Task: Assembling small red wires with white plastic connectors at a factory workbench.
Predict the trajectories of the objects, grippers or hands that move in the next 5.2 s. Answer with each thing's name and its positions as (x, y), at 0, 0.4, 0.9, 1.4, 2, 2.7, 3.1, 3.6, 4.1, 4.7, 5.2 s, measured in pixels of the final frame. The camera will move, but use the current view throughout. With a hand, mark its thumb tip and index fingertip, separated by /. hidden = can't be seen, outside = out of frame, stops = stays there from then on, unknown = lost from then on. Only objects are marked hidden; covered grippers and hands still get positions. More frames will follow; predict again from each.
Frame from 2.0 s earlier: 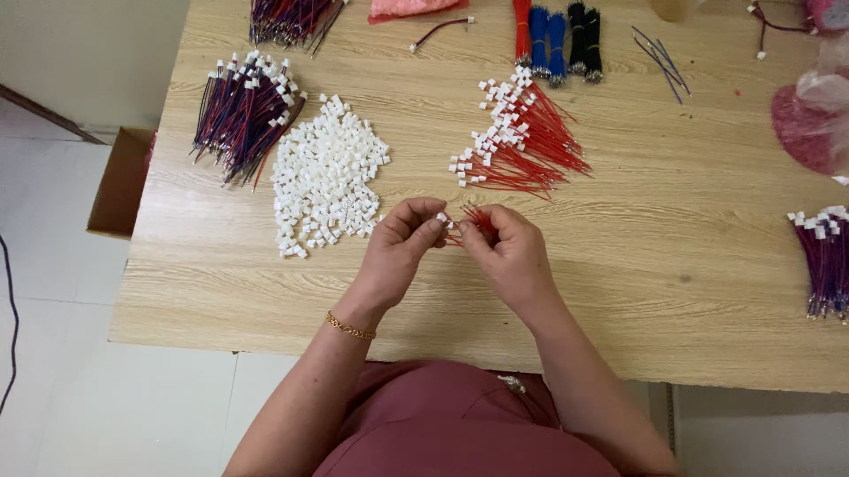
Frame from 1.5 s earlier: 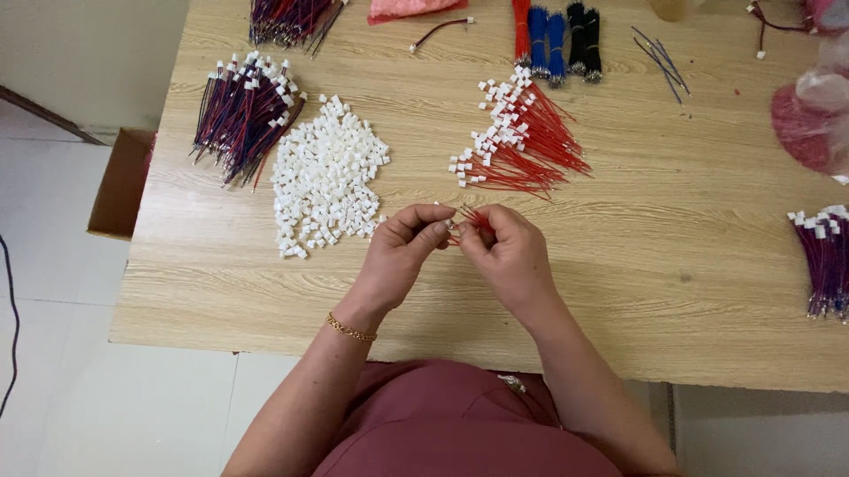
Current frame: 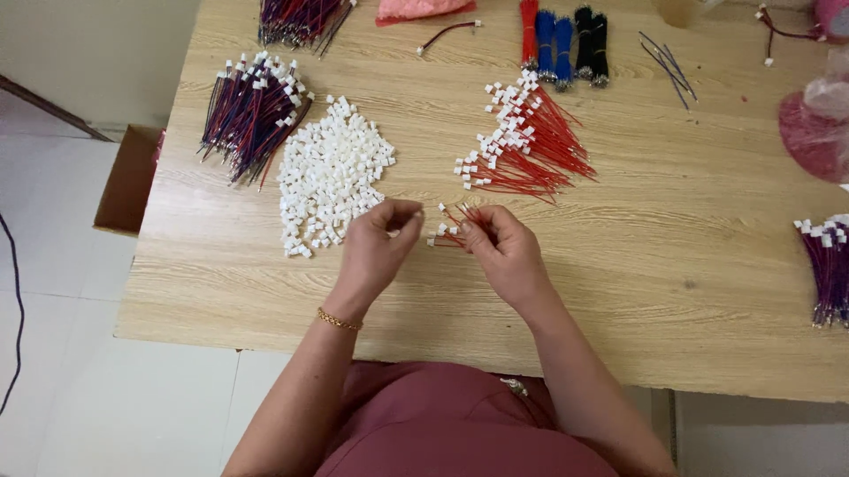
bunch of red wires: (475, 221) (485, 223) (487, 223) (484, 225) (477, 226) (479, 213) (493, 202) (478, 209) (484, 212) (493, 199) (483, 211)
left hand: (422, 221)/(424, 209) (444, 221)/(450, 207) (441, 221)/(443, 212) (438, 215)/(447, 208) (441, 219)/(448, 211) (396, 201)/(397, 183) (388, 256)/(387, 244) (421, 217)/(421, 211) (452, 212)/(455, 209) (433, 182)/(445, 191) (439, 184)/(445, 201)
right hand: (466, 225)/(466, 222) (459, 227)/(461, 224) (466, 225)/(466, 224) (462, 230)/(466, 227) (460, 227)/(467, 224) (473, 209)/(469, 203) (492, 206)/(492, 192) (473, 209)/(470, 207) (472, 208)/(470, 208) (482, 199)/(481, 204) (463, 215)/(467, 216)

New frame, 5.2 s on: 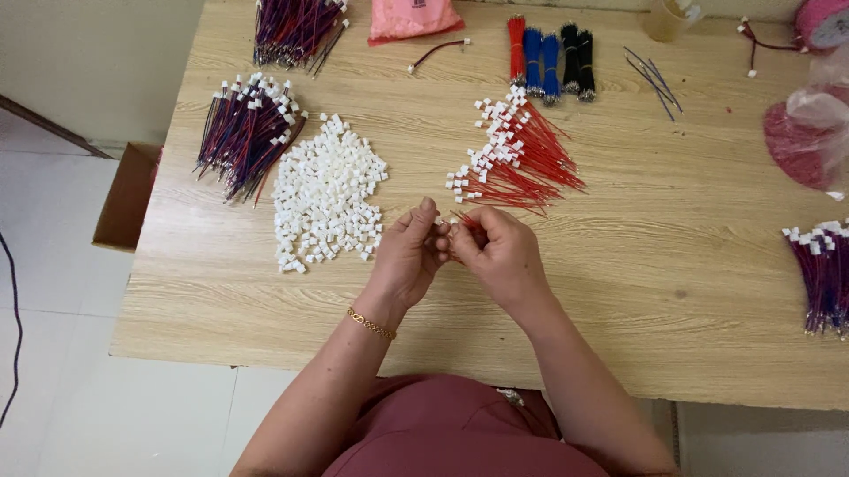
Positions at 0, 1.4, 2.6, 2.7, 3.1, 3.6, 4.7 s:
bunch of red wires: (472, 227) (464, 232) (458, 237) (458, 236) (464, 239) stops
left hand: (430, 200)/(436, 216) (434, 210)/(439, 223) (380, 233)/(378, 233) (380, 231)/(378, 233) (436, 229)/(436, 218) (442, 233)/(443, 223) (431, 229)/(436, 219)

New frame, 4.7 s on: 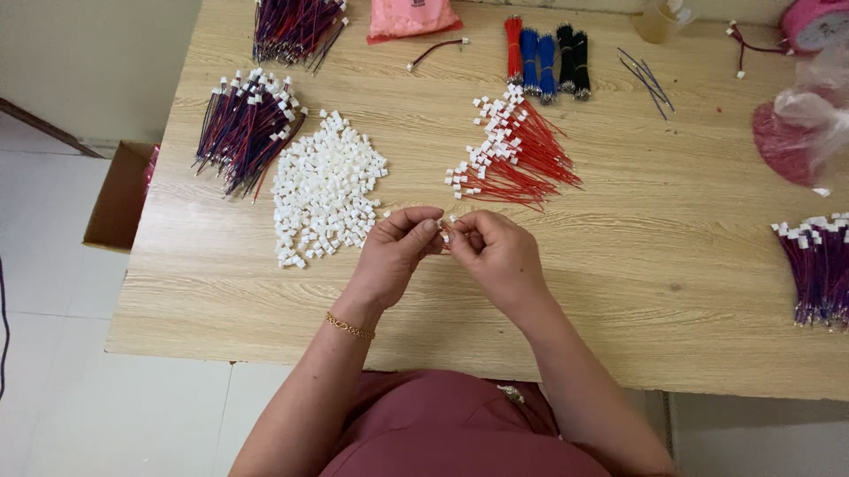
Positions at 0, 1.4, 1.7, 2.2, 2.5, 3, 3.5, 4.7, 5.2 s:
left hand: (432, 222)/(437, 212) (432, 222)/(441, 214) (436, 224)/(443, 216) (439, 225)/(445, 218) (439, 227)/(445, 219) (443, 226)/(450, 218) (378, 205)/(374, 202) (435, 224)/(440, 210) (437, 224)/(443, 213)
right hand: (452, 234)/(458, 232) (453, 233)/(458, 234) (453, 234)/(459, 234) (455, 232)/(460, 231) (456, 233)/(461, 230) (452, 231)/(457, 229) (472, 220)/(465, 213) (456, 230)/(455, 226) (459, 225)/(461, 230)

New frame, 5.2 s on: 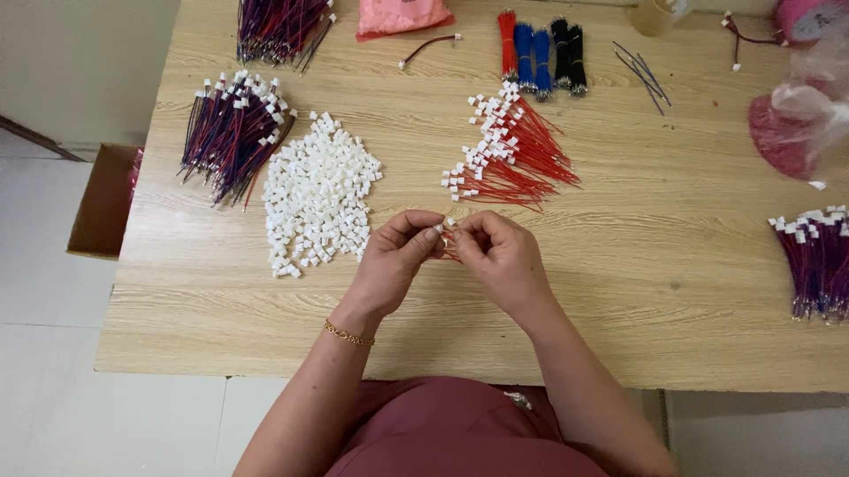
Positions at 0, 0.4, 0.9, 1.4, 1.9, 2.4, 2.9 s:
left hand: (435, 230)/(440, 218) (437, 230)/(442, 218) (440, 230)/(445, 217) (387, 226)/(389, 218) (426, 231)/(426, 226) (429, 224)/(434, 223) (435, 229)/(438, 224)
right hand: (458, 233)/(459, 237) (457, 230)/(461, 234) (452, 235)/(453, 233) (466, 225)/(461, 220) (454, 239)/(452, 236) (454, 241)/(454, 241) (457, 238)/(461, 244)

